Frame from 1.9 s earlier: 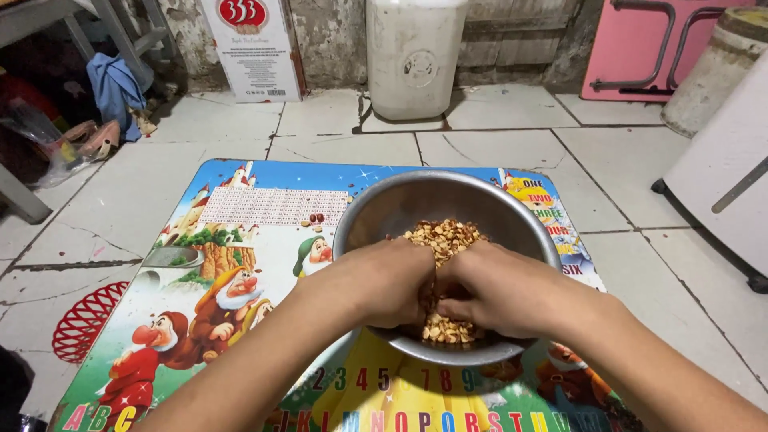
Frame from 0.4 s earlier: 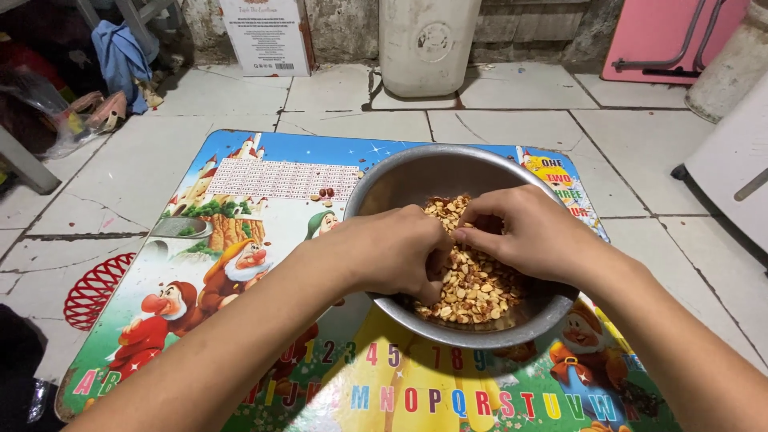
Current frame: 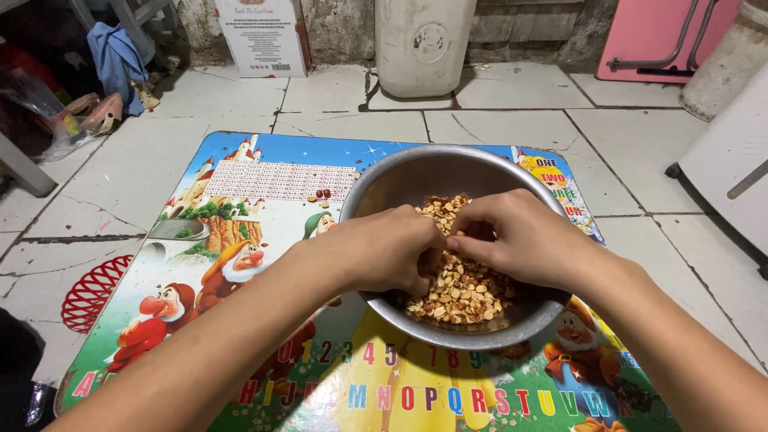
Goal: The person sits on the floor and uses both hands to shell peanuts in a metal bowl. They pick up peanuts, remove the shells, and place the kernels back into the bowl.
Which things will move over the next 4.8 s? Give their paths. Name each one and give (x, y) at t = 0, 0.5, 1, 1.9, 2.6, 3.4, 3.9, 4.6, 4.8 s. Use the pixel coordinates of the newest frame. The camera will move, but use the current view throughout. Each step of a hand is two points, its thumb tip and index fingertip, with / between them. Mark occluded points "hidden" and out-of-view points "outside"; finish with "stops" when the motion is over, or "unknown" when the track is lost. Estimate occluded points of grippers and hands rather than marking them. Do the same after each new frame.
pile of roasted peanuts: (458, 271) (442, 275) (445, 272) (453, 263) (452, 264) (451, 266) (451, 263) (463, 268) (458, 261)
left hand: (417, 285)/(424, 278) (447, 222)/(454, 218) (447, 215)/(458, 211) (402, 198)/(403, 211) (418, 218)/(416, 218) (408, 208)/(410, 223) (406, 215)/(409, 225) (415, 227)/(420, 227) (417, 222)/(416, 222)
right hand: (454, 240)/(450, 243) (450, 233)/(448, 220) (461, 223)/(464, 212) (479, 202)/(484, 210) (471, 208)/(468, 207) (477, 209)/(475, 209) (476, 203)/(474, 204) (488, 223)/(484, 216) (482, 216)/(481, 213)

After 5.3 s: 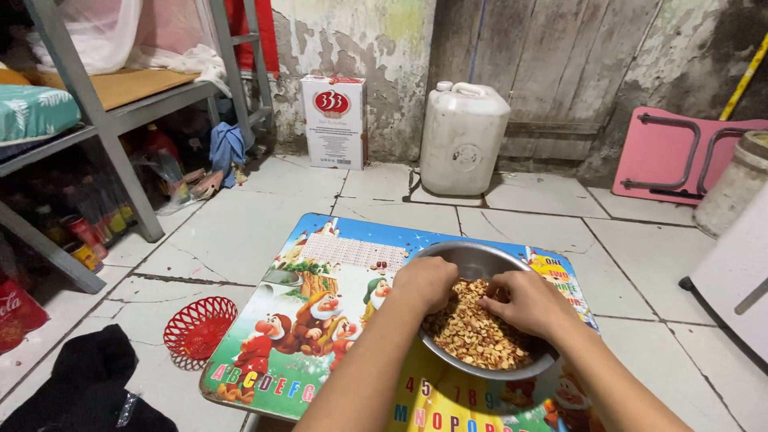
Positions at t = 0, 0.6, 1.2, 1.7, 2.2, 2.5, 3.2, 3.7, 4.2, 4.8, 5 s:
left hand: (443, 290)/(441, 291) (439, 285)/(441, 290) (439, 287)/(443, 288) (440, 287)/(444, 289) (444, 288)/(444, 289) (451, 296)/(449, 289) (448, 308)/(447, 303) (443, 317)/(445, 325) (434, 296)/(433, 308) (455, 325)/(450, 322) (458, 327)/(456, 320)
right hand: (483, 301)/(490, 300) (488, 301)/(490, 305) (489, 301)/(490, 302) (486, 302)/(488, 300) (486, 303)/(487, 302) (489, 298)/(491, 301) (467, 318)/(467, 319) (468, 326)/(460, 330) (477, 307)/(501, 323) (477, 329)/(472, 335) (471, 329)/(479, 333)

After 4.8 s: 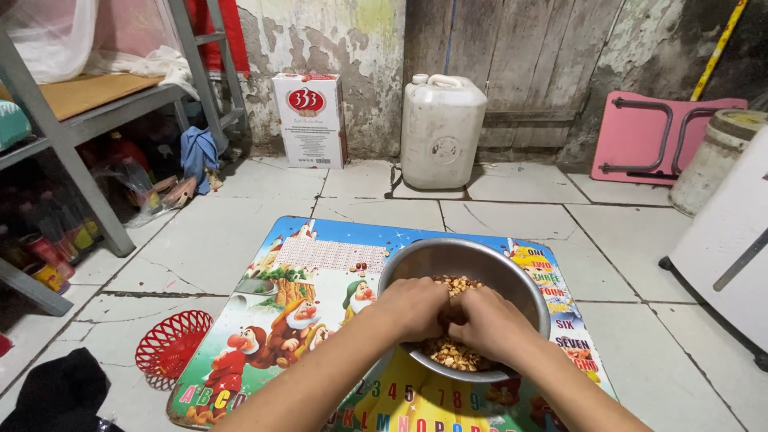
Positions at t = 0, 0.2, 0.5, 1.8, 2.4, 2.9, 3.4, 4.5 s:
left hand: (437, 325)/(433, 322) (441, 326)/(438, 318) (447, 325)/(441, 316) (445, 320)/(444, 318) (429, 301)/(427, 302) (429, 293)/(423, 298) (431, 337)/(433, 331) (453, 300)/(451, 307)
right hand: (459, 328)/(454, 334) (454, 327)/(461, 331) (455, 319)/(462, 325) (462, 326)/(464, 328) (464, 296)/(473, 305) (485, 315)/(490, 320) (444, 345)/(455, 344) (446, 309)/(450, 313)

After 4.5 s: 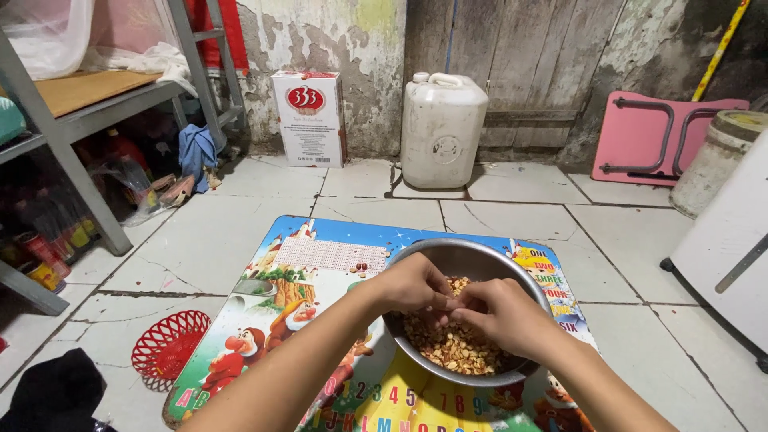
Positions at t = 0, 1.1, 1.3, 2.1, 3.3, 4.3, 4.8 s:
left hand: (458, 306)/(457, 314) (426, 307)/(435, 315) (421, 300)/(429, 305) (426, 308)/(425, 312) (435, 300)/(450, 294) (440, 289)/(446, 291) (439, 293)/(446, 301)
right hand: (451, 316)/(455, 319) (457, 351)/(465, 347) (454, 347)/(464, 345) (468, 333)/(485, 334) (472, 306)/(475, 306) stops

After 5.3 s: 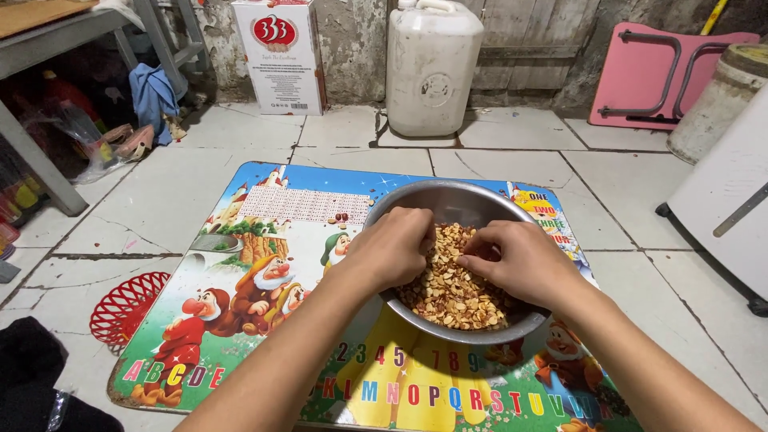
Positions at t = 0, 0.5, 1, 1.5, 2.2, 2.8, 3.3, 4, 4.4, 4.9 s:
left hand: (421, 241)/(424, 253) (407, 247)/(425, 243) (409, 245)/(427, 244) (421, 250)/(426, 258) (429, 254)/(423, 261) (430, 255)/(424, 265) (429, 257)/(425, 264) (427, 254)/(425, 260) (432, 255)/(434, 248) (425, 256)/(427, 259)

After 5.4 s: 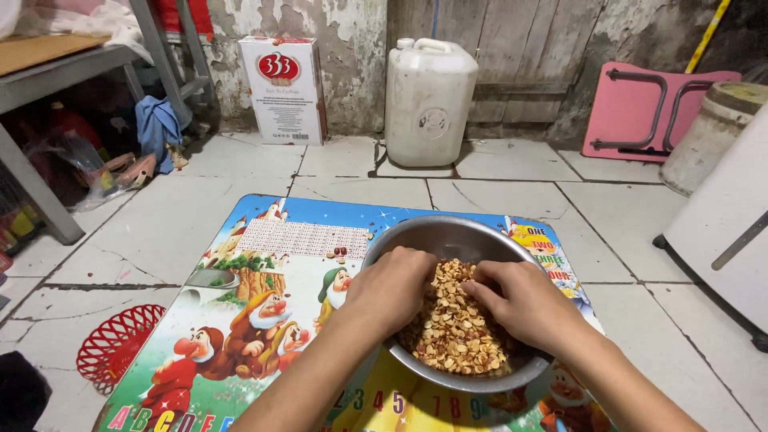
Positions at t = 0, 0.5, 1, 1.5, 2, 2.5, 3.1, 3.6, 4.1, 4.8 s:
left hand: (414, 285)/(423, 293) (411, 291)/(418, 291) (411, 286)/(423, 284) (416, 277)/(434, 276) (420, 281)/(436, 281) (418, 283)/(432, 293) (427, 283)/(429, 293) (429, 277)/(435, 283) (428, 278)/(435, 286) (432, 300)/(440, 293)
right hand: (470, 287)/(474, 298) (453, 311)/(457, 303) (462, 306)/(464, 307) (467, 298)/(465, 300) (466, 293)/(462, 290) (467, 298)/(461, 291) (467, 303)/(467, 298) (461, 315)/(476, 310) (461, 321)/(478, 317) (464, 298)/(475, 302)

